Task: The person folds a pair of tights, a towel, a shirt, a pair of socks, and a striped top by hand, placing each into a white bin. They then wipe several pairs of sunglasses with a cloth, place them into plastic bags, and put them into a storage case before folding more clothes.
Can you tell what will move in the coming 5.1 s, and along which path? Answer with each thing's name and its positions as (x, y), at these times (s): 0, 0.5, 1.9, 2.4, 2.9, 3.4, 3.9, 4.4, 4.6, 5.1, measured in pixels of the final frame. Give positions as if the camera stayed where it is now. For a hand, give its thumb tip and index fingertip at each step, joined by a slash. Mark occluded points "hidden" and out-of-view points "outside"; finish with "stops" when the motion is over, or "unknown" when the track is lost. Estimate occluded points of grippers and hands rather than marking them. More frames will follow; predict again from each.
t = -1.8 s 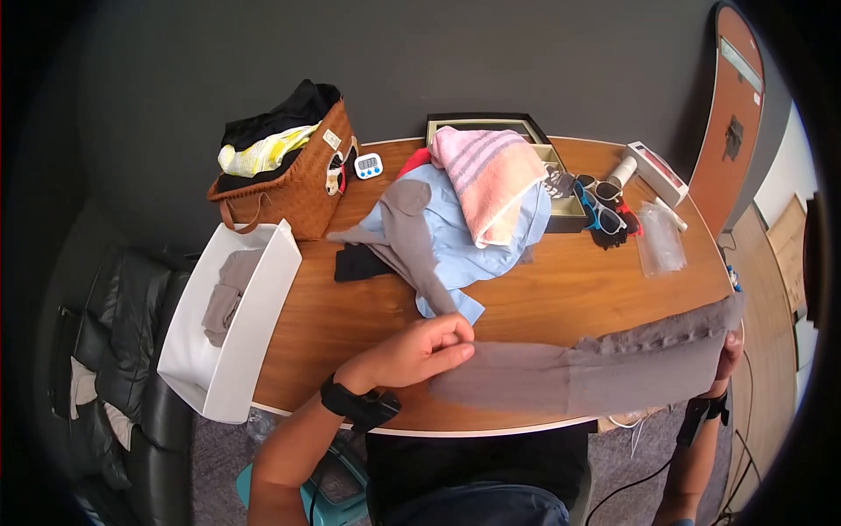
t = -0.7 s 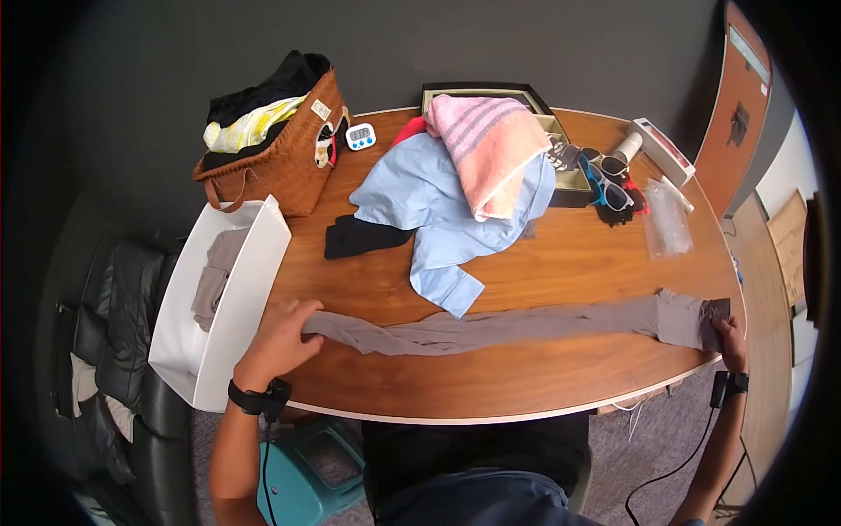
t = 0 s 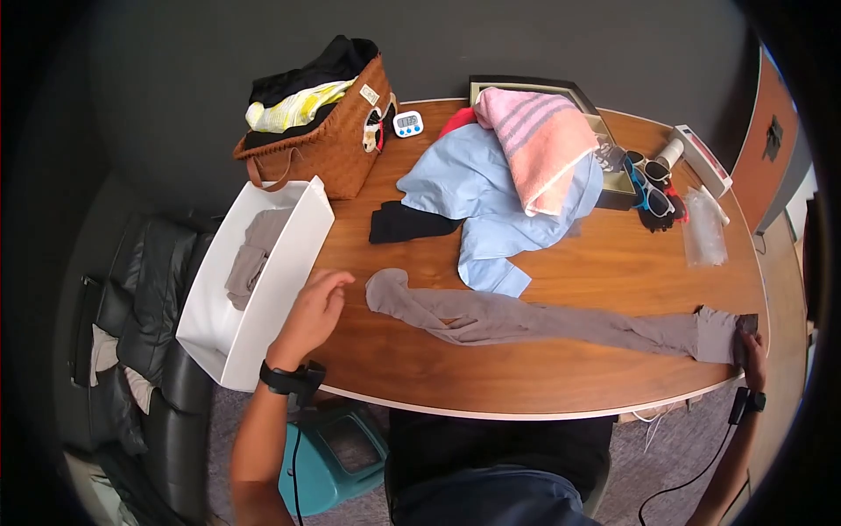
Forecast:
grey tights: (552, 321) (596, 327) (604, 332) (600, 333) (578, 331) (567, 321) (568, 299) (573, 312) (563, 333) (544, 329)
left hand: (338, 297)/(350, 285) (369, 299)/(373, 296) (339, 306)/(341, 299) (330, 302)/(329, 293) (369, 303)/(368, 278) (368, 284)/(363, 282) (368, 335)/(361, 332) (383, 369)/(390, 342) (366, 341)/(367, 314) (352, 295)/(351, 288)
right hand: (747, 336)/(744, 333) (745, 347)/(755, 327) (748, 351)/(745, 346) (744, 348)/(744, 346) (754, 309)/(752, 314) (759, 285)/(758, 288) (725, 304)/(728, 289) (706, 343)/(717, 319) (705, 350)/(719, 318) (706, 314)/(707, 291)

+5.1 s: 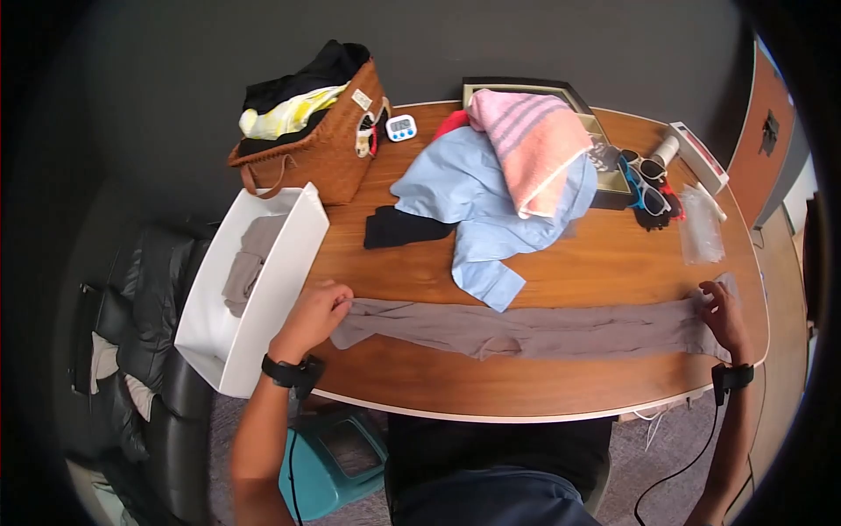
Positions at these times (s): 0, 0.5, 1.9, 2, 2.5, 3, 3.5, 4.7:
grey tights: (539, 331) (524, 326) (580, 327) (578, 328) (585, 326) (578, 342) (529, 345) (543, 346)
left hand: (347, 300)/(346, 293) (331, 294)/(333, 279) (350, 287)/(348, 283) (347, 285)/(345, 282) (333, 282)/(333, 272) (310, 307)/(307, 303) (308, 320)/(309, 312) (322, 327)/(313, 304)
right hand: (705, 313)/(705, 289) (700, 315)/(700, 291) (735, 290)/(735, 268) (734, 287)/(736, 265) (738, 290)/(739, 284) (745, 344)/(746, 335) (743, 352)/(742, 341) (738, 331)/(741, 334)

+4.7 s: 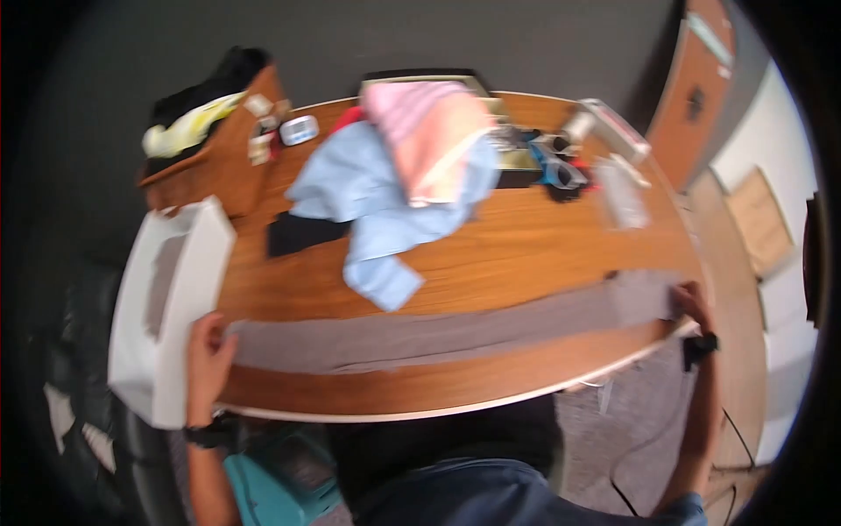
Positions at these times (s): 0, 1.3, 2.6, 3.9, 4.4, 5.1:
grey tights: (460, 334) (433, 330) (430, 327) (129, 332) (153, 355) (149, 357)
left hand: (236, 343)/(224, 320) (327, 313)/(336, 302) (386, 335)/(376, 296) (114, 333)/(109, 319) (136, 358)/(112, 340) (363, 221)/(357, 201)
right hand: (675, 291)/(679, 292) (509, 294)/(500, 253) (500, 286)/(511, 275) (379, 347)/(372, 337) (379, 349)/(371, 341) (385, 335)/(371, 337)

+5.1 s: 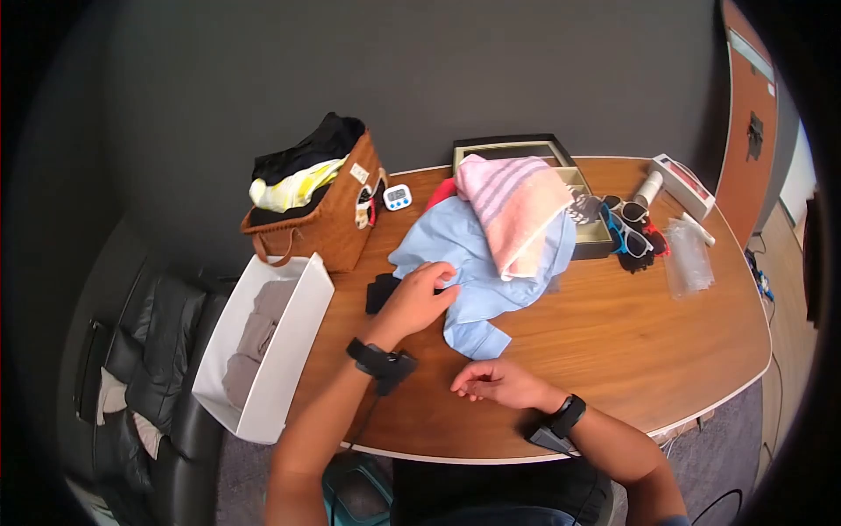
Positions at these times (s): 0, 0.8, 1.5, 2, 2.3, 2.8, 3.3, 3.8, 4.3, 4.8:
pink and peach striped towel: (514, 208) (519, 201) (465, 280) (485, 354) (505, 398) (500, 356) (486, 371) (484, 373) (487, 376) (482, 381)
left hand: (456, 292)/(451, 274) (520, 246)/(516, 224) (414, 217)/(429, 204) (322, 319)/(344, 288) (371, 357)/(383, 348) (400, 358)/(409, 355) (385, 383)/(375, 368) (374, 401)/(368, 403) (374, 401)/(368, 392) (370, 430)/(376, 408)
right hand: (465, 390)/(453, 391) (469, 369)/(462, 363) (512, 315)/(547, 263) (610, 333)/(622, 314) (642, 347)/(638, 338) (561, 239)/(560, 232) (567, 440)/(560, 401) (577, 437)/(575, 422) (562, 494)/(571, 477) (567, 491)/(570, 465)

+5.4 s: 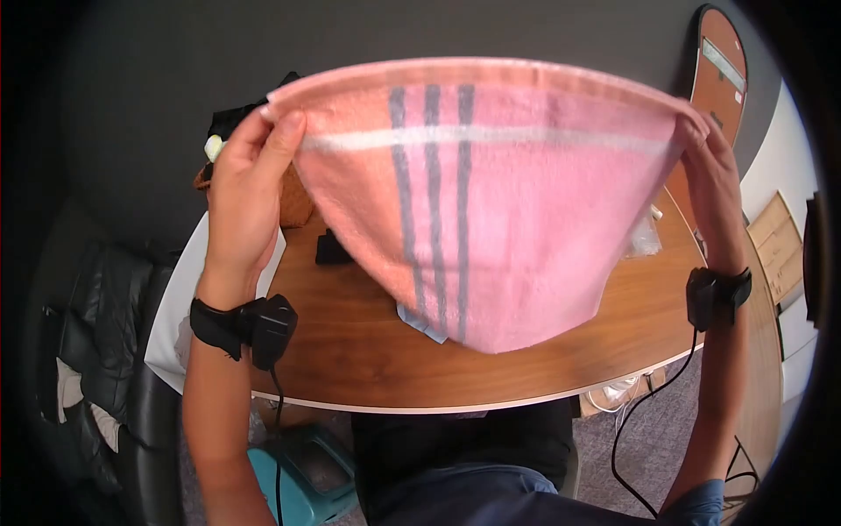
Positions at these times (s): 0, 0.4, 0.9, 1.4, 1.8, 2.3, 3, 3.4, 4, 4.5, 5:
pink and peach striped towel: (486, 197) (506, 351) (503, 333) (502, 339) (512, 337) (547, 322) (500, 324) (502, 334) (452, 336) (257, 295) (195, 254)
left hand: (291, 123)/(307, 111) (371, 394)/(369, 389) (414, 301)/(406, 300) (422, 316)/(407, 306) (434, 319)/(428, 288) (505, 371)/(517, 355) (459, 339)/(452, 315) (463, 354)/(451, 305) (403, 344)/(428, 300) (224, 315)/(227, 283) (182, 258)/(192, 248)
right hand: (693, 125)/(672, 109) (682, 362)/(676, 354) (592, 295)/(593, 293) (581, 304)/(587, 291) (595, 286)/(595, 266) (605, 266)/(592, 249) (502, 382)/(500, 367) (541, 328)/(548, 292) (487, 361)/(480, 295) (409, 336)/(390, 288) (417, 324)/(404, 306)

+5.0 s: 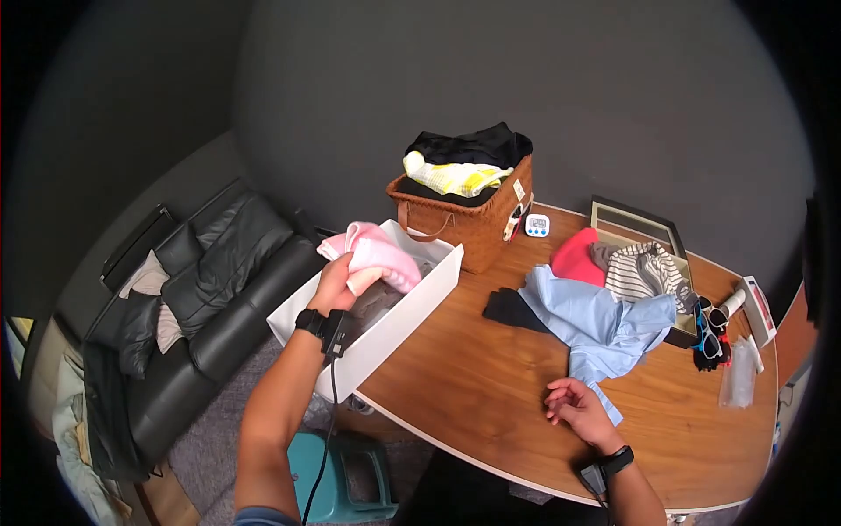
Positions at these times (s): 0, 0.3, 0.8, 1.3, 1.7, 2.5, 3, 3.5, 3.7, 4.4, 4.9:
pink and peach striped towel: (373, 256) (399, 263) stops
light blue shirt: (602, 322) (602, 322) (602, 322) (604, 360) (603, 406) (671, 351) (645, 357) (636, 328) (639, 337) (647, 346) (618, 332)
left hand: (359, 255)/(372, 250) (389, 284)/(381, 290) (581, 314)/(584, 295) (627, 367)/(627, 359) (653, 362)/(662, 306) (713, 297)/(718, 286) (687, 312)/(683, 296) (698, 248)/(689, 224) (706, 267)/(703, 220) (709, 276)/(734, 196) (716, 273)/(710, 217)
right hand: (553, 407)/(550, 388) (552, 408)/(547, 394) (558, 405)/(552, 393) (659, 343)/(650, 336) (664, 377)/(657, 367) (772, 326)/(761, 313) (750, 323)/(746, 320) (705, 329)/(700, 295) (699, 319)/(695, 286) (726, 309)/(708, 271) (684, 361)/(680, 330)

